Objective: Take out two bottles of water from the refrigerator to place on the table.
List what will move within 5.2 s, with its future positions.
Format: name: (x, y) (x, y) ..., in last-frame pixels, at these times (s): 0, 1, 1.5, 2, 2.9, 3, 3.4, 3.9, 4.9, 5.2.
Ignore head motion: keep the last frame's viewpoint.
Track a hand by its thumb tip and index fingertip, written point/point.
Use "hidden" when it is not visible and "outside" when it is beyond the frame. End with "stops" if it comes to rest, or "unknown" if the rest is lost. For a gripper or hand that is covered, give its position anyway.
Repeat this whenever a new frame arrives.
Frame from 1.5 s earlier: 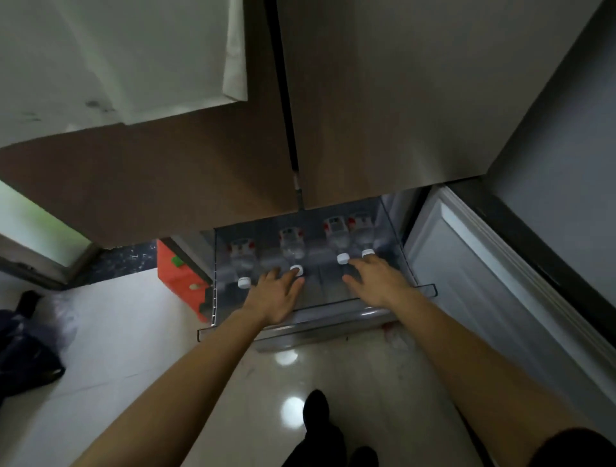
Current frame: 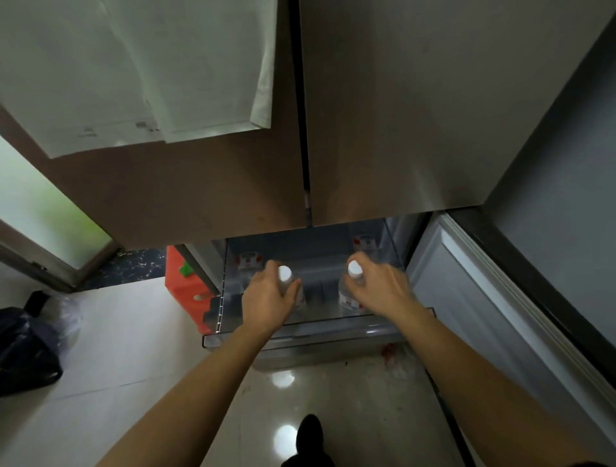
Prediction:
clear water bottle with white cap: (290, 288) (290, 287) (237, 333) hidden hidden hidden hidden hidden hidden hidden
clear water bottle with white cap: (351, 287) (356, 290) (345, 279) outside hidden hidden hidden hidden hidden hidden
left hand: (298, 278)/(282, 269) (306, 288)/(272, 269) (262, 322)/(196, 307) unknown
right hand: (345, 276)/(352, 265) (341, 300)/(362, 272) (328, 304)/(358, 257) outside unknown

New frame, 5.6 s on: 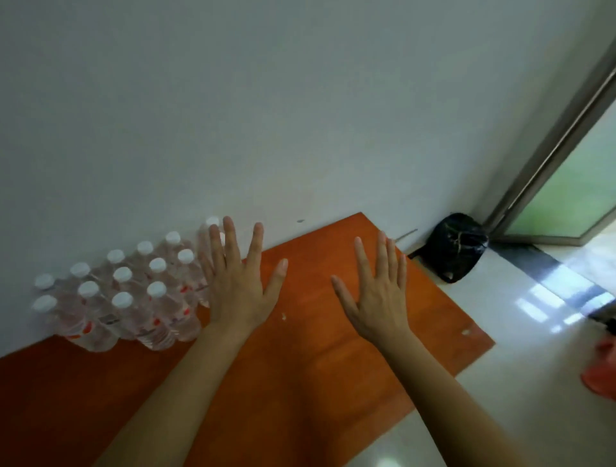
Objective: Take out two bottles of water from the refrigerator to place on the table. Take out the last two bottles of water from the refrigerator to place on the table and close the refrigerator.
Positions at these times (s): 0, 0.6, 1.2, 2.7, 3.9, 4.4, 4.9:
left hand: (281, 259)/(254, 224) outside outside outside outside outside outside
right hand: (337, 276)/(361, 239) outside unknown

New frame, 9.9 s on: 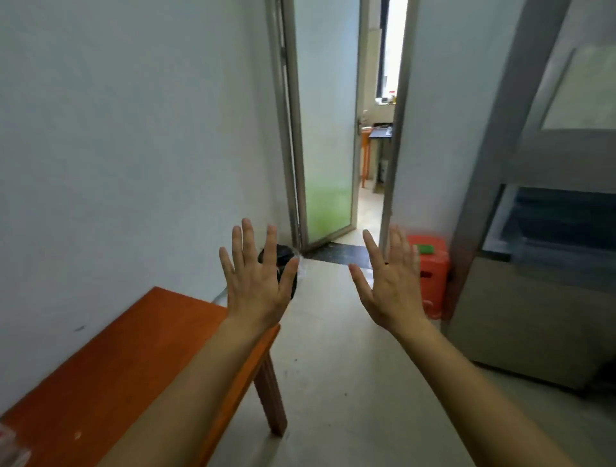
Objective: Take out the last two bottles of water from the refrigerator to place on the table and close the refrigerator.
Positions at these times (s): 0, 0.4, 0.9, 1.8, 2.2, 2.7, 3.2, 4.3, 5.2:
clear plastic refrigerator drawer: (563, 241) (563, 241) (563, 241) (586, 242) (576, 236) (577, 234) (570, 234) (549, 221) (549, 221)
left hand: (291, 257)/(268, 224) (490, 252)/(467, 221) (606, 231)/(596, 204) (574, 250)/(564, 244) (564, 233)/(556, 226) (560, 231)/(540, 239) (556, 249)/(541, 229) outside outside
right hand: (356, 264)/(368, 232) (538, 279)/(574, 251) outside outside outside (608, 241)/outside (587, 249)/outside outside outside

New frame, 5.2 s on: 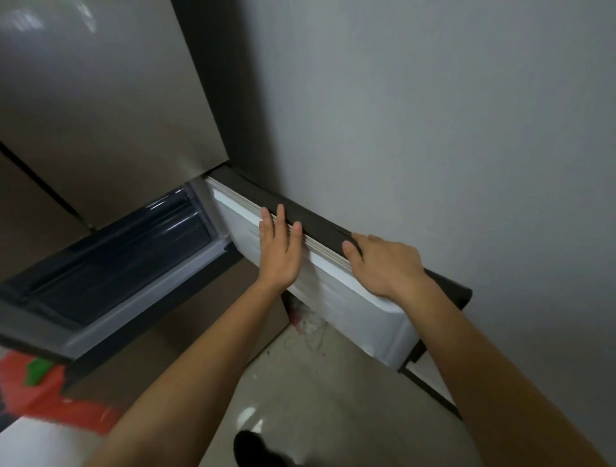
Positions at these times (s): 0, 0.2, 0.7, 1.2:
refrigerator compartment door with white lining: (322, 274) (304, 299) (200, 313) (189, 282)
left hand: (297, 224)/(280, 208) (272, 253)/(254, 239) (77, 372)/(105, 354) outside
right hand: (347, 240)/(354, 230) (321, 269)/(321, 250) (161, 329)/(196, 286) (58, 324)/(84, 283)

